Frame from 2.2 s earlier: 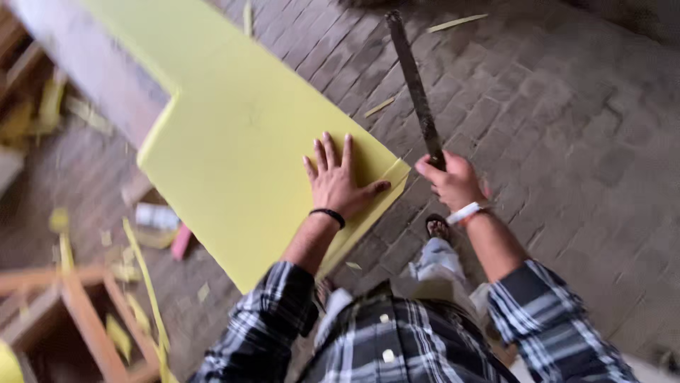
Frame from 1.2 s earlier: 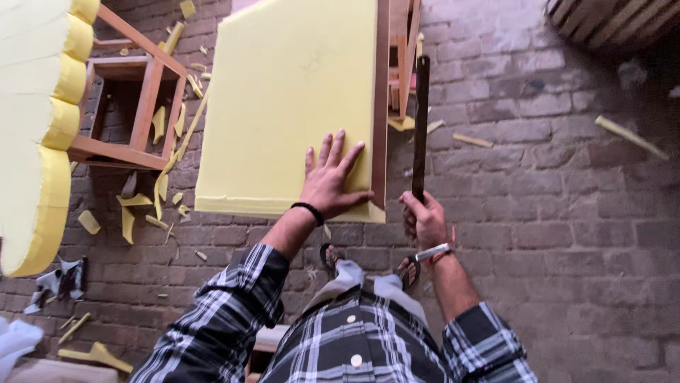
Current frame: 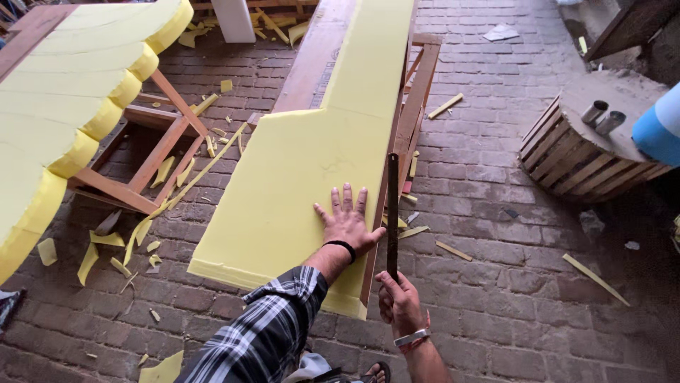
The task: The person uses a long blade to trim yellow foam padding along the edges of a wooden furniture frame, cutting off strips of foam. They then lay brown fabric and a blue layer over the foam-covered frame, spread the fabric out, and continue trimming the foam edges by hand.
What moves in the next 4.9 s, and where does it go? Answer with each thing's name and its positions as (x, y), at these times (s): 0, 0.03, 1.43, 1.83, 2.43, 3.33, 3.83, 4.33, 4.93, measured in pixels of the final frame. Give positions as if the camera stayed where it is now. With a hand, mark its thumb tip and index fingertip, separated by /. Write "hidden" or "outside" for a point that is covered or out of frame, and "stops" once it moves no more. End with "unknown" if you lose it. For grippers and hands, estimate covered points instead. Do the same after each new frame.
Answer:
long metal blade: (392, 219) (394, 219) (151, 246) (132, 252) (125, 254) (148, 267) (163, 280) (164, 288) (165, 298)
left hand: (385, 233)/(362, 190) (385, 233)/(362, 189) (178, 302)/(184, 265) (192, 303)/(204, 286) (185, 314)/(196, 285) (180, 284)/(195, 279) (177, 277)/(191, 275) (181, 269)/(195, 266) (180, 280)/(193, 277)
right hand: (387, 276)/(381, 282) (387, 276)/(381, 281) (144, 302)/(152, 291) (127, 306)/(136, 290) (131, 269)/(141, 259) (143, 277)/(159, 271) (161, 289)/(166, 295) (166, 289)/(172, 293) (163, 307)/(169, 312)

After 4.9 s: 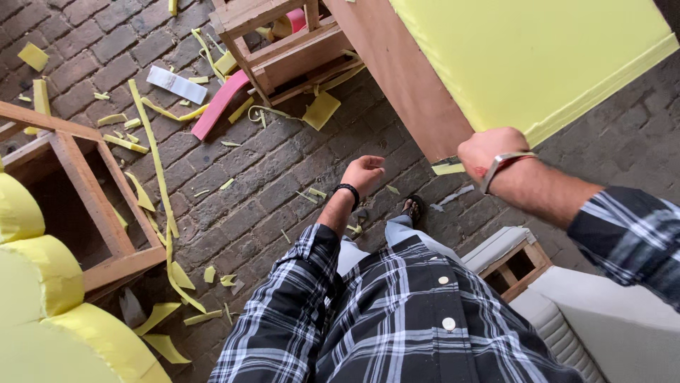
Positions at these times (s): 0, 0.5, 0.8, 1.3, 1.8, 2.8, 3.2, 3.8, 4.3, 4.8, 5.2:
long metal blade: (446, 162) (441, 164) (444, 152) (435, 138) (424, 122) (431, 124) (439, 128) (450, 134) (460, 139) (461, 143) (496, 41)
small yellow foam scrap: hidden hidden hidden (417, 138) (417, 138) (422, 132) (416, 131) (373, 133) hidden hidden hidden
left hand: (384, 169)/(384, 158) (391, 172)/(392, 160) (389, 164)/(390, 151) (380, 154)/(383, 141) (373, 143)/(378, 131) (405, 165)/(420, 143) (399, 164)/(408, 140) (379, 165)/(377, 153) (389, 179)/(387, 163) (392, 172)/(393, 162) (397, 142)/(397, 130)
right hand: (472, 161)/(475, 163) (471, 164)/(473, 165) (469, 153)/(471, 155) (460, 142)/(462, 144) (455, 126)/(457, 129) (465, 129)/(468, 132) (458, 147)/(462, 151) (501, 143)/(485, 138) (493, 137)/(495, 139) (508, 132)/(504, 135) (578, 88)/(593, 54)

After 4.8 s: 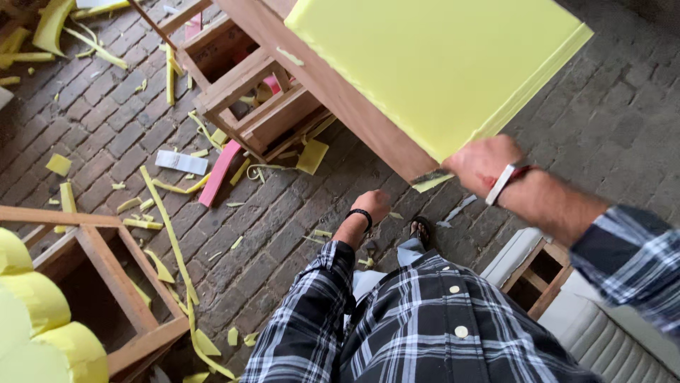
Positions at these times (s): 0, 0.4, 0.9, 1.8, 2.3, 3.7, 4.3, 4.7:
long metal blade: (430, 177) (430, 102) (389, 61) (237, 32) (205, 24) (254, 77) (271, 86) (278, 101)
left hand: (389, 207)/(388, 198) (386, 181)/(384, 171) (388, 124)/(358, 116) (284, 98)/(281, 94) (229, 82)/(235, 79) (255, 95)/(260, 92) (272, 100)/(277, 97) (273, 103)/(278, 99)
right hand: (464, 161)/(464, 163) (497, 125)/(502, 98) (424, 127)/(416, 130) (285, 34)/(282, 30) (216, 6)/(224, 12) (271, 62)/(277, 69) (285, 79)/(295, 85) (300, 88)/(309, 93)

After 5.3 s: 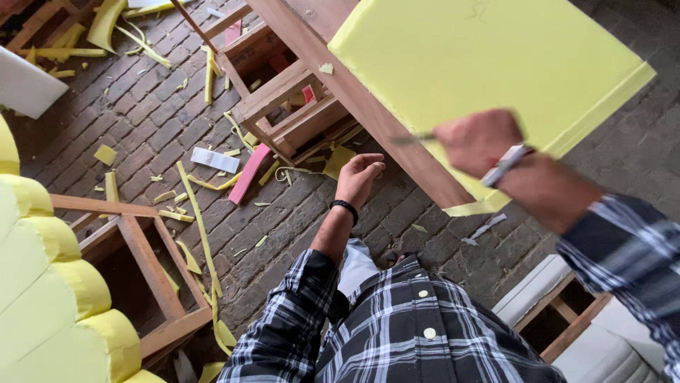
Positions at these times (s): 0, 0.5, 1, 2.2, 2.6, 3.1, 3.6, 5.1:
long metal blade: (413, 138) (435, 161) (448, 177) (455, 191) (459, 203) (453, 191) (448, 174) (433, 147)
left hand: (380, 163)/(382, 156) (398, 172)/(401, 165) (409, 175)/(412, 168) (418, 169)/(419, 161) (421, 171)/(422, 162) (424, 170)/(426, 162) (415, 174)/(416, 167) (439, 180)/(442, 182)
right hand: (444, 135)/(448, 138) (462, 158)/(471, 161) (486, 170)/(495, 176) (483, 185)/(493, 187) (490, 196)/(491, 195) (482, 187)/(487, 190) (474, 183)/(478, 181) (484, 182)/(481, 170)

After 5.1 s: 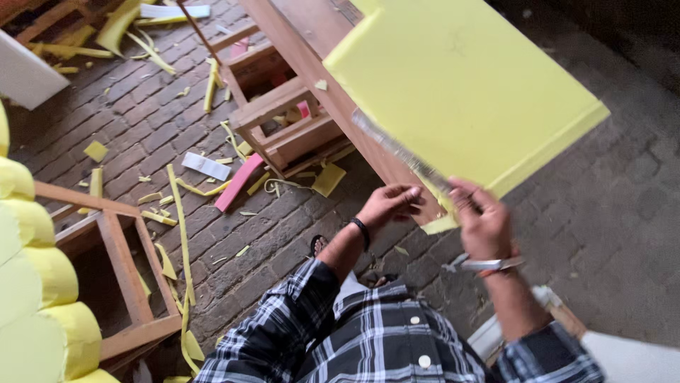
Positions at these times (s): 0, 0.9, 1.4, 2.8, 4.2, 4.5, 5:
long metal blade: (406, 156) (327, 160) (315, 144) (110, 118) outside outside outside
left hand: (413, 193)/(417, 196) (354, 173)/(353, 182) (346, 165)/(344, 173) (130, 112)/(136, 118) outside outside/(19, 2) outside
right hand: (451, 192)/(449, 181) (413, 181)/(441, 143) (375, 128)/(396, 98) (156, 113)/(155, 117) outside/(55, 0) outside outside

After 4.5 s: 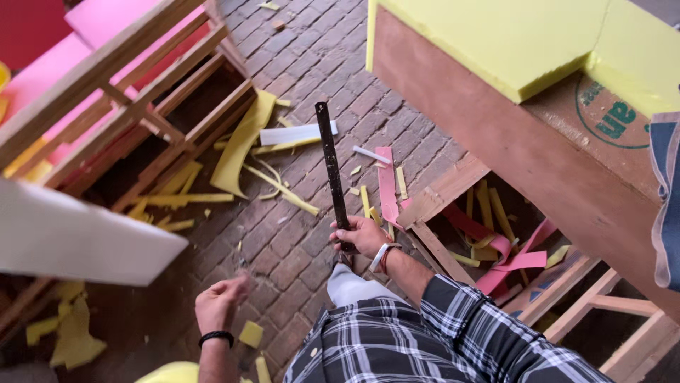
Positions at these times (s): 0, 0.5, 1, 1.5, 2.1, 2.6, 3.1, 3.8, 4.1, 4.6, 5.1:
long metal blade: (334, 176) (347, 95) (358, 78) (368, 62) (478, 125) (378, 153) (356, 171) (362, 156) (363, 155) (398, 145) (452, 134)
left hand: (237, 281)/(241, 281) (254, 170)/(254, 160) (228, 86)/(234, 86) (297, 66)/(298, 75) (391, 23)/(404, 24) (395, 58)/(429, 50) (385, 46)/(430, 30) (371, 78)/(417, 51) (376, 74)/(398, 80) (368, 71)/(411, 52) (424, 82)/(463, 72)
right hand: (338, 233)/(332, 227) (344, 150)/(340, 147) (388, 112)/(383, 113) (359, 103)/(352, 104) (407, 120)/(409, 118) (333, 123)/(339, 125) (300, 139)/(306, 141) (304, 133)/(310, 136) (308, 134)/(312, 136) (338, 139)/(338, 138) (409, 130)/(407, 123)

